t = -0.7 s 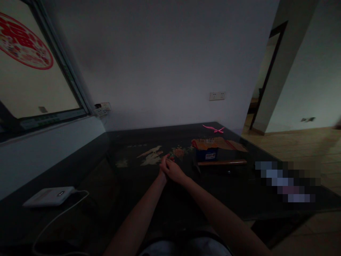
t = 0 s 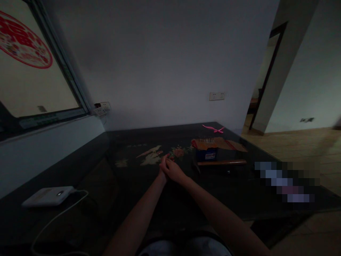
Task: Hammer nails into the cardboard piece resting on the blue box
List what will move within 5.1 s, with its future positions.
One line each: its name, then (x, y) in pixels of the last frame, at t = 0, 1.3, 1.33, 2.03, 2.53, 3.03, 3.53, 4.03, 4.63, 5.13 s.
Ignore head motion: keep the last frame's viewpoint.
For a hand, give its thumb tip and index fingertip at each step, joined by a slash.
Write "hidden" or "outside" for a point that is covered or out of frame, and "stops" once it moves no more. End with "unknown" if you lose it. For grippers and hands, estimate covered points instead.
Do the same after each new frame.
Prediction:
blue box: (207, 155) (207, 155) (207, 155) (204, 154) (187, 153) (177, 166) (179, 169) stops
brown cardboard piece with red print: (217, 144) (217, 144) (217, 144) (216, 143) (194, 141) (186, 151) (190, 154) (190, 155) (183, 155) (183, 155)
left hand: (167, 156)/(170, 154) (168, 153)/(173, 155) (168, 154)/(174, 155) (170, 154)/(175, 157) (168, 153)/(170, 153) (163, 150)/(164, 146) (167, 153)/(168, 151) stops
right hand: (160, 165)/(161, 165) (213, 152)/(216, 145) (216, 152)/(219, 144) (210, 146)/(213, 142) (191, 146)/(193, 141) (182, 158)/(184, 151) (184, 166)/(185, 155) (191, 165)/(191, 154) (185, 153)/(182, 151) (184, 148)/(183, 150)

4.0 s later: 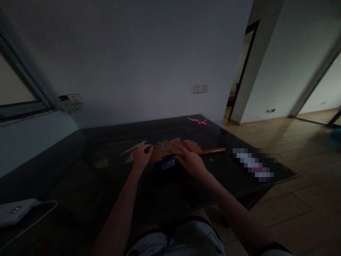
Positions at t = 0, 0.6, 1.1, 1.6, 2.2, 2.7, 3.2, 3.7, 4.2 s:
left hand: (152, 147)/(153, 147) (154, 148)/(156, 146) (154, 146)/(155, 147) (153, 146)/(155, 145) (157, 148)/(158, 147) (156, 148)/(159, 147) (155, 142)/(156, 142) (111, 172)/(114, 171) (113, 173)/(116, 172)
right hand: (176, 158)/(176, 146) (170, 146)/(168, 144) (170, 141)/(169, 143) (169, 143)/(167, 143) (169, 143)/(167, 143) (167, 139)/(167, 141) (158, 152)/(161, 153) (158, 149)/(161, 151) (128, 177)/(126, 178)

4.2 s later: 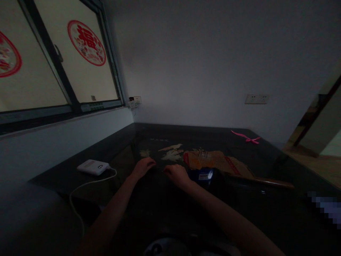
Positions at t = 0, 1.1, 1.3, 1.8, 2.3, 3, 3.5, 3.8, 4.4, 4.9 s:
left hand: (154, 165)/(156, 165) (152, 166)/(156, 163) (155, 165)/(157, 164) (161, 160)/(164, 159) (201, 155)/(201, 155) (199, 155)/(200, 155) (183, 146)/(182, 149) (153, 162)/(151, 164) (153, 165)/(153, 162) (153, 163)/(155, 161)
right hand: (167, 173)/(164, 173) (159, 166)/(155, 164) (165, 171)/(161, 169) (202, 185)/(195, 185) (206, 156)/(204, 156) (204, 150)/(203, 154) (204, 152)/(204, 156) (205, 151)/(204, 156) (164, 167)/(164, 167) (162, 164)/(160, 165)

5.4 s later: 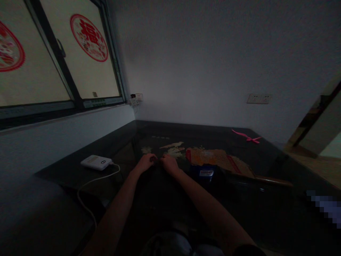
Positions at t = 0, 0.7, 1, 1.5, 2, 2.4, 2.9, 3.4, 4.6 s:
hammer with wooden handle: (256, 178) (256, 178) (256, 178) (256, 178) (256, 178) (256, 178) (256, 178) (256, 178) (240, 180)
left hand: (153, 162)/(157, 160) (154, 163)/(159, 159) (157, 163)/(160, 160) (156, 161)/(160, 160) (155, 161)/(158, 159) (155, 161)/(159, 159) (156, 161)/(159, 158) (161, 154)/(164, 151) unknown
right hand: (163, 161)/(160, 162) (166, 163)/(162, 161) (165, 166)/(162, 166) (160, 169)/(159, 166) (159, 170)/(156, 168) (160, 170)/(156, 168) (163, 174)/(159, 173) (273, 193)/(264, 184) (275, 197)/(260, 184)

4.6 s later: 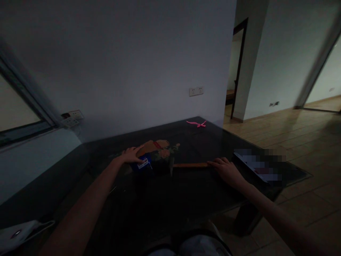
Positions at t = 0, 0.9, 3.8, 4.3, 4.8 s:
blue box: hidden (127, 164) (97, 173) stops
brown cardboard piece with red print: hidden (129, 151) (102, 159) stops
hammer with wooden handle: (193, 166) (167, 178) (128, 168) stops
right hand: (218, 167)/(208, 161) (183, 195)/(176, 183) (143, 175)/(142, 168) stops

